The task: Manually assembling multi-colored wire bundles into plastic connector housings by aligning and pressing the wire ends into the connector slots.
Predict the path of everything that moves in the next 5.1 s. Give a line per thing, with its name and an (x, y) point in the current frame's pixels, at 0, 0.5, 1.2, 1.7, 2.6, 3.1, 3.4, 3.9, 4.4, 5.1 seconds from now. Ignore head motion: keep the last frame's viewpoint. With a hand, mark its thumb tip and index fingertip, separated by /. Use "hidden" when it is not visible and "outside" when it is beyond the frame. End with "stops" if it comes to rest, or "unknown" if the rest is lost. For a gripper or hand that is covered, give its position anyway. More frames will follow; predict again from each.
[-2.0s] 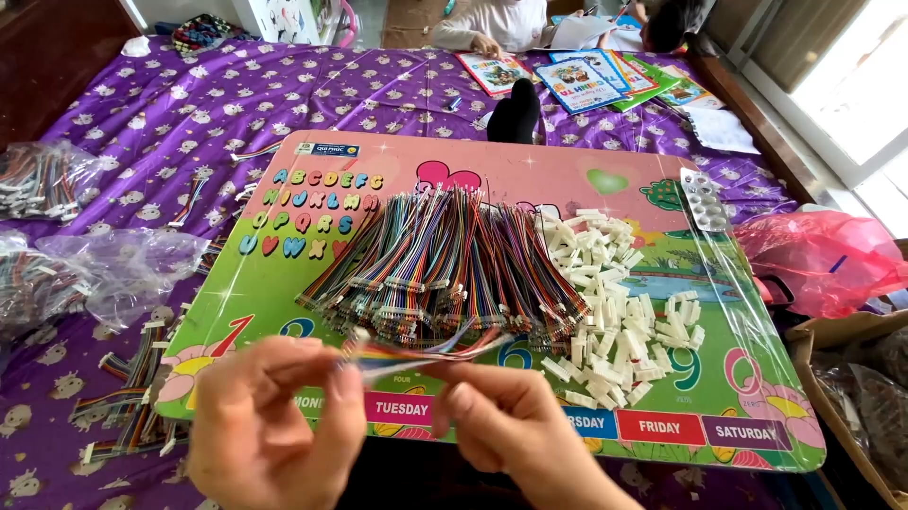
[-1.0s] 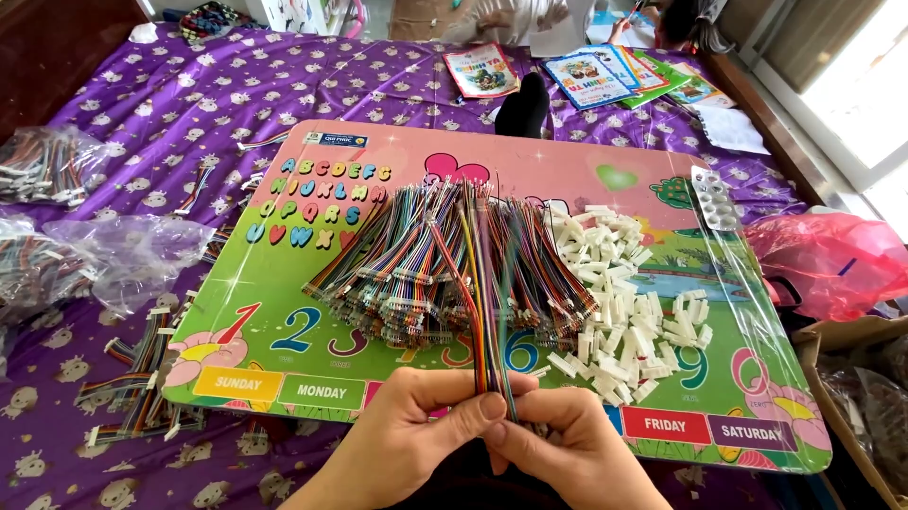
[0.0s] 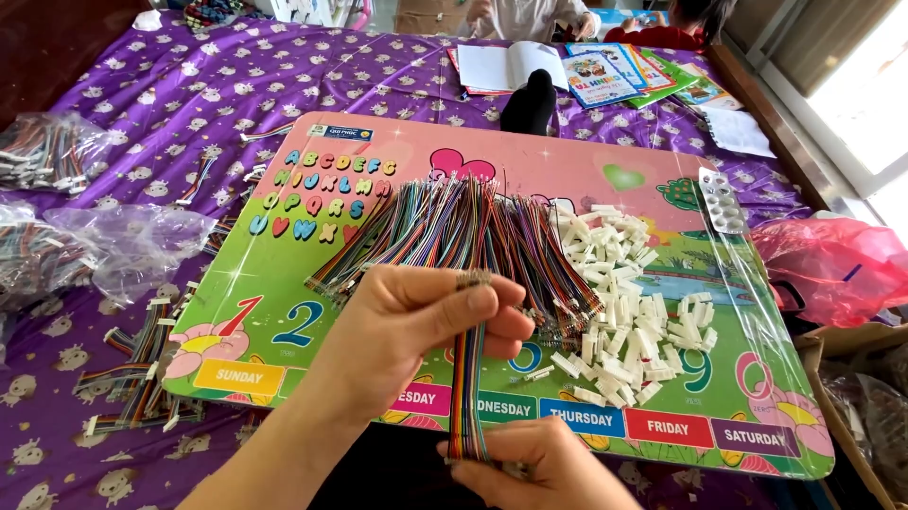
rainbow wire bundle: (468, 368) (470, 429) (476, 425) (460, 443) (460, 384) (461, 380) (461, 372) (456, 389) (460, 402) (461, 412)
white plastic connector housing: hidden hidden hidden hidden hidden hidden hidden (531, 359) (531, 401) (518, 397)
handful of white connector housings: (516, 469) (596, 381) (585, 390) (581, 397) (557, 425) (550, 426) (553, 422) (562, 414) (556, 419) (574, 419)
left hand: (488, 303)/(517, 296) (526, 409)/(528, 422) (523, 419)/(534, 416) (513, 417)/(529, 413) (494, 388)/(504, 397) (501, 388)/(499, 413) (491, 381)/(503, 385) (476, 404)/(485, 413) (478, 414)/(489, 421) (479, 427)/(484, 438)
right hand: (463, 480)/(445, 461) (534, 374)/(524, 371) (526, 389)/(506, 376) (522, 395)/(506, 391) (530, 350)/(506, 346) (523, 353)/(499, 351) (530, 350)/(502, 350) (549, 367)/(518, 321) (517, 419)/(516, 399) (534, 403)/(511, 382)

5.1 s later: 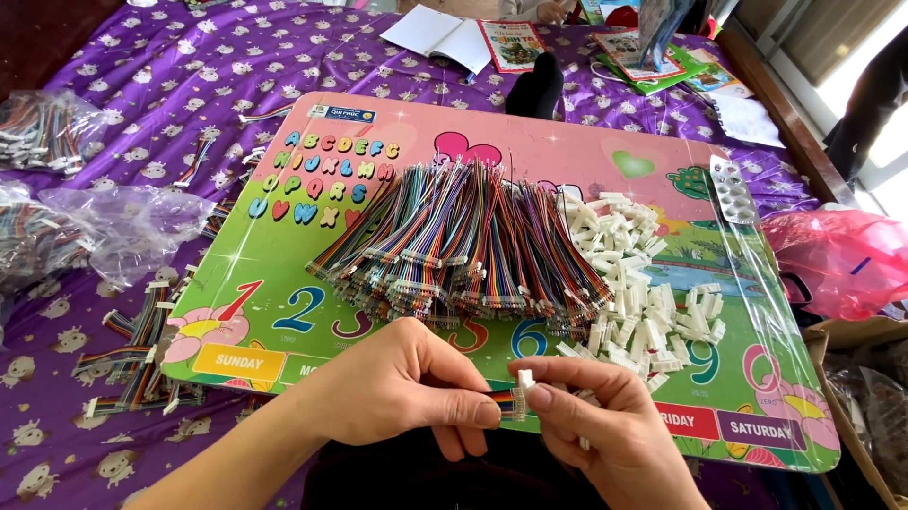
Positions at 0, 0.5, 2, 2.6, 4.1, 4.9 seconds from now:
rainbow wire bundle: (468, 404) (468, 395) (462, 395) (461, 391) (456, 397) (453, 392)
left hand: (488, 419)/(492, 430) (489, 409)/(487, 425) (484, 411)/(484, 431) (483, 412)/(477, 428) stops
right hand: (542, 394)/(518, 372) (544, 400)/(518, 378) (537, 404)/(520, 391) (533, 409)/(521, 394) (535, 404)/(521, 396) (524, 407)/(518, 392)

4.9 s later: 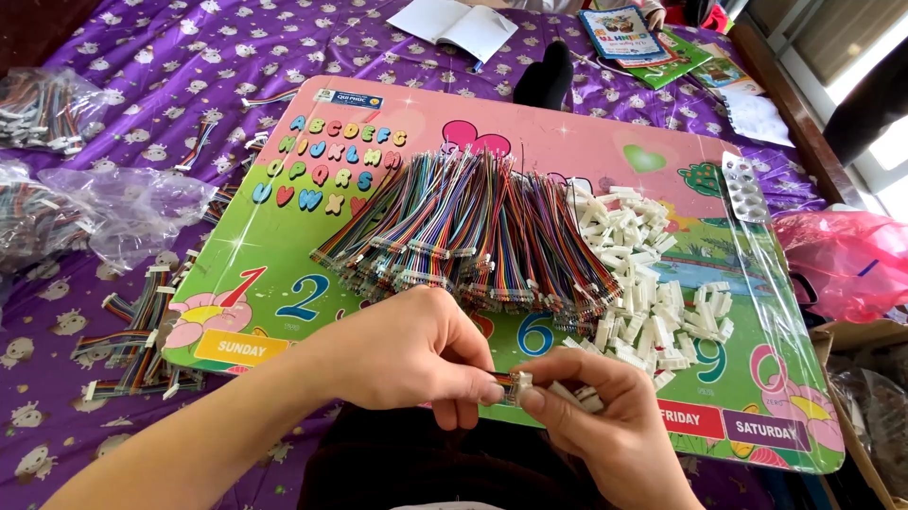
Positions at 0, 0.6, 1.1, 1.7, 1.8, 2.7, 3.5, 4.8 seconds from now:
rainbow wire bundle: (461, 382) (466, 359) (468, 359) (468, 374) (468, 377) (431, 359) (431, 357) (425, 344)
white plastic connector housing: (522, 387) (530, 358) (537, 363) (542, 364) (541, 366) (531, 369) (526, 368) (530, 357)
handful of white connector housings: (575, 397) (581, 374) (584, 373) (590, 373) (591, 375) (578, 381) (572, 387) (575, 373)
left hand: (487, 398)/(479, 418) (502, 375)/(486, 397) (509, 377)/(494, 396) (507, 350)/(511, 369) (505, 356)/(515, 373) (504, 370)/(505, 381) (496, 381)/(470, 407) (495, 363)/(482, 361)
right hand: (531, 399)/(525, 384) (539, 367)/(530, 347) (541, 371)/(531, 356) (550, 373)/(539, 352) (550, 374)/(539, 356) (533, 379)/(526, 359) (525, 382)/(521, 364) (535, 365)/(522, 347)

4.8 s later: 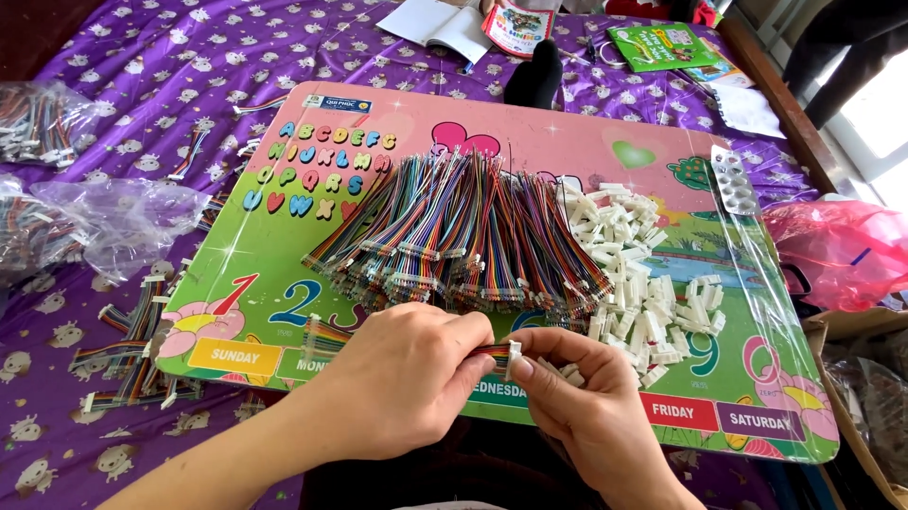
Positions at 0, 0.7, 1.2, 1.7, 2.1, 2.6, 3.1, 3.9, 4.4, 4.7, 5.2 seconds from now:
rainbow wire bundle: (411, 348) (415, 362) (412, 361) (431, 396) (404, 363) (295, 250) stops
rainbow wire bundle: hidden hidden hidden hidden hidden hidden (391, 216) (556, 264) (539, 273) (496, 280) (489, 287)
white plastic connector housing: (514, 358) (510, 372) (507, 371) (500, 388) (499, 368) (302, 171) (314, 182) stops
handful of white connector housings: (563, 373) (563, 378) (558, 379) (553, 385) (549, 370) (567, 362) (572, 366) hidden hidden (557, 394) (552, 400)
left hand: (481, 366)/(468, 364) (477, 362)/(474, 369) (475, 363)/(471, 371) (464, 370)/(456, 386) (468, 359)/(467, 369) (284, 212)/(283, 170) (385, 247)/(374, 220) (517, 358)/(483, 325) (523, 370)/(552, 339) (509, 342)/(536, 332) (517, 361)/(540, 344)
right hand: (523, 366)/(510, 348) (523, 379)/(507, 360) (516, 375)/(505, 359) (510, 394)/(495, 378) (510, 374)/(498, 360) (561, 317)/(523, 321) (563, 320)/(526, 323) (531, 349)/(509, 347) (517, 377)/(502, 387) (502, 385)/(501, 404) (500, 392)/(503, 409)

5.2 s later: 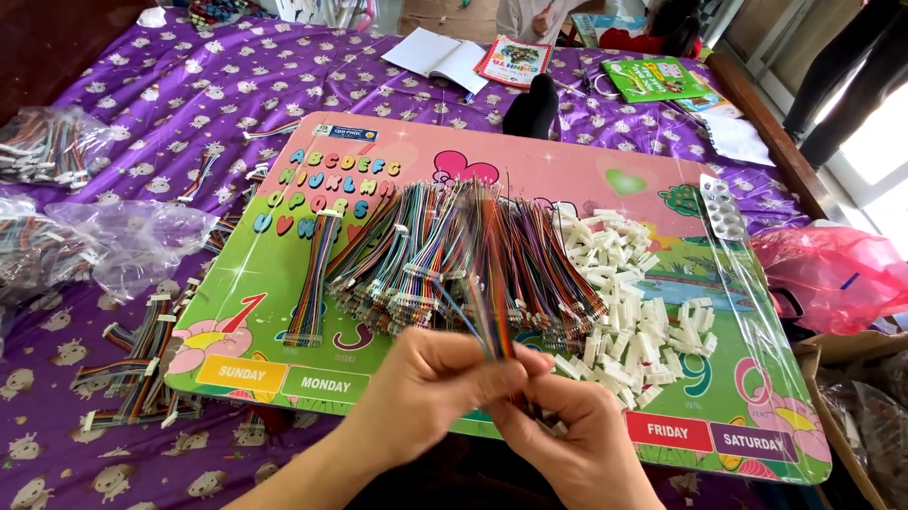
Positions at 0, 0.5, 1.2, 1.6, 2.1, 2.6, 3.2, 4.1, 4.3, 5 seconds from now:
rainbow wire bundle: (490, 312) (451, 324) (462, 429) (463, 433) (462, 436) (463, 438) (468, 427) (469, 343) (490, 328) (462, 365)
handful of white connector housings: (549, 422) (530, 449) hidden hidden hidden hidden hidden (524, 445) (539, 429) (517, 470)
left hand: (516, 383)/(538, 367) (448, 294)/(480, 293) (520, 389)/(532, 402) (518, 390)/(532, 405) (516, 397)/(528, 409) (520, 402)/(530, 417) (534, 396)/(531, 404) (480, 322)/(503, 295) (497, 357)/(518, 317) (463, 301)/(496, 294)
right hand: (499, 414)/(502, 431) (480, 443)/(468, 448) (535, 359)/(513, 354) (542, 359)/(520, 360) (524, 362)/(505, 357) (525, 366)/(510, 372) (554, 343)/(545, 346) (471, 449)/(460, 455) (487, 428)/(491, 451) (464, 469)/(490, 486)

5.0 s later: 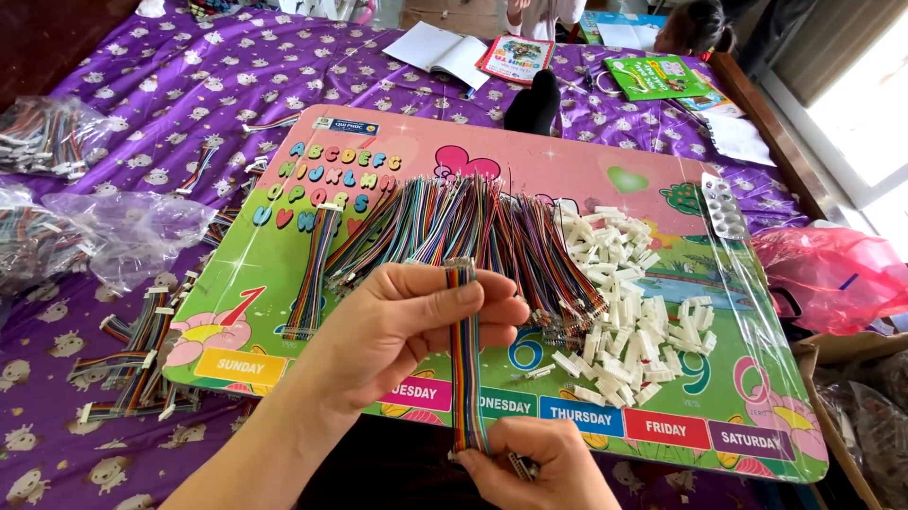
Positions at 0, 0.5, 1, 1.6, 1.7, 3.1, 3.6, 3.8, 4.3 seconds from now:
rainbow wire bundle: (465, 361) (477, 430) (476, 441) (469, 445) (463, 425) (453, 410) (453, 411) (453, 411) (434, 410)
handful of white connector housings: (519, 466) (599, 383) (588, 383) (576, 382) (576, 385) (570, 423) (569, 425) (566, 427) (564, 401)
left hand: (469, 297)/(501, 290) (538, 395)/(548, 406) (531, 403)/(547, 405) (528, 404)/(538, 419) (530, 399)/(531, 414) (505, 387)/(519, 391) (504, 392)/(518, 396) (503, 391)/(517, 394) (490, 387)/(502, 396)
right hand: (466, 465)/(492, 482) (534, 368)/(518, 347) (543, 362)/(522, 363) (526, 373)/(520, 371) (541, 358)/(527, 350) (545, 362)/(525, 363) (543, 363)/(533, 373) (540, 365)/(538, 382) (576, 357)/(519, 311)

